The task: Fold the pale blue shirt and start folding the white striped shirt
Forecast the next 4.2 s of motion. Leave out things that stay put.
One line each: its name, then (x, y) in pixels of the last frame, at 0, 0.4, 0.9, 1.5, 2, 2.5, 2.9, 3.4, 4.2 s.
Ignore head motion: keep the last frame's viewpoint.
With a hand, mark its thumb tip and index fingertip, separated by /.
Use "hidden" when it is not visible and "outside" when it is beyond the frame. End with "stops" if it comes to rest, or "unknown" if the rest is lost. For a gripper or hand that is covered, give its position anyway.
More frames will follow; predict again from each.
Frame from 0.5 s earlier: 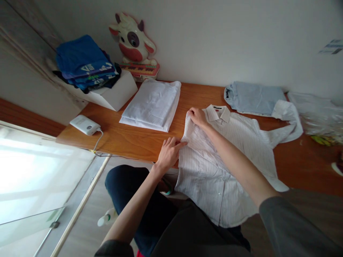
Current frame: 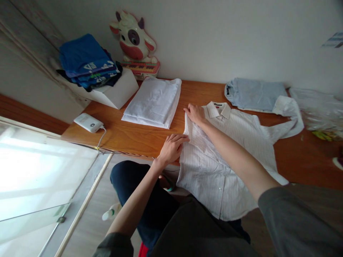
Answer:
left hand: (181, 144)/(190, 139) (169, 167)/(169, 164) (181, 175)/(182, 180) (180, 185)/(181, 185) (199, 177)/(203, 174) (202, 142)/(199, 131) (207, 143)/(201, 132) (202, 130)/(197, 118) (202, 129)/(197, 116)
right hand: (184, 109)/(188, 109) (184, 123)/(185, 111) (185, 137)/(183, 124) (185, 137)/(183, 124) (187, 135)/(183, 125) (216, 141)/(216, 130) (264, 167)/(268, 162) (293, 179)/(300, 179) unknown

